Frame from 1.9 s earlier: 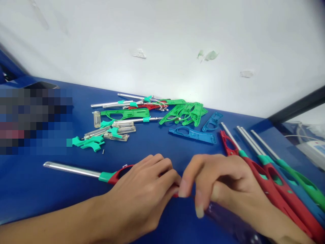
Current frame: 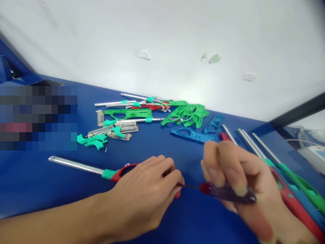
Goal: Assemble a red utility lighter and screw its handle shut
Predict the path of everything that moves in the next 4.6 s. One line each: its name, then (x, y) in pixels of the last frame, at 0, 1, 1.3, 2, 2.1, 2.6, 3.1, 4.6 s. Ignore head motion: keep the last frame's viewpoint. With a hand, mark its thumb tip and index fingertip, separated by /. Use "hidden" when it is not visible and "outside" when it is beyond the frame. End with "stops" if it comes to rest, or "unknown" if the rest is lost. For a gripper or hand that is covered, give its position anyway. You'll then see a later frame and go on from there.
red utility lighter: (118, 176) (117, 176) (116, 177) (116, 177) (116, 177) (115, 178) (114, 177) (145, 152)
purple-handled screwdriver: (221, 192) (219, 189) (213, 208) (219, 205) (220, 199) (236, 153) (183, 144) (174, 148)
left hand: (177, 184)/(177, 193) (177, 185)/(180, 193) (178, 185)/(178, 195) (177, 186)/(177, 195) (176, 186)/(177, 195) (177, 185)/(178, 191) (178, 199)/(177, 192) (171, 176)/(188, 170)
right hand: (231, 202)/(234, 191) (233, 180)/(230, 179) unknown

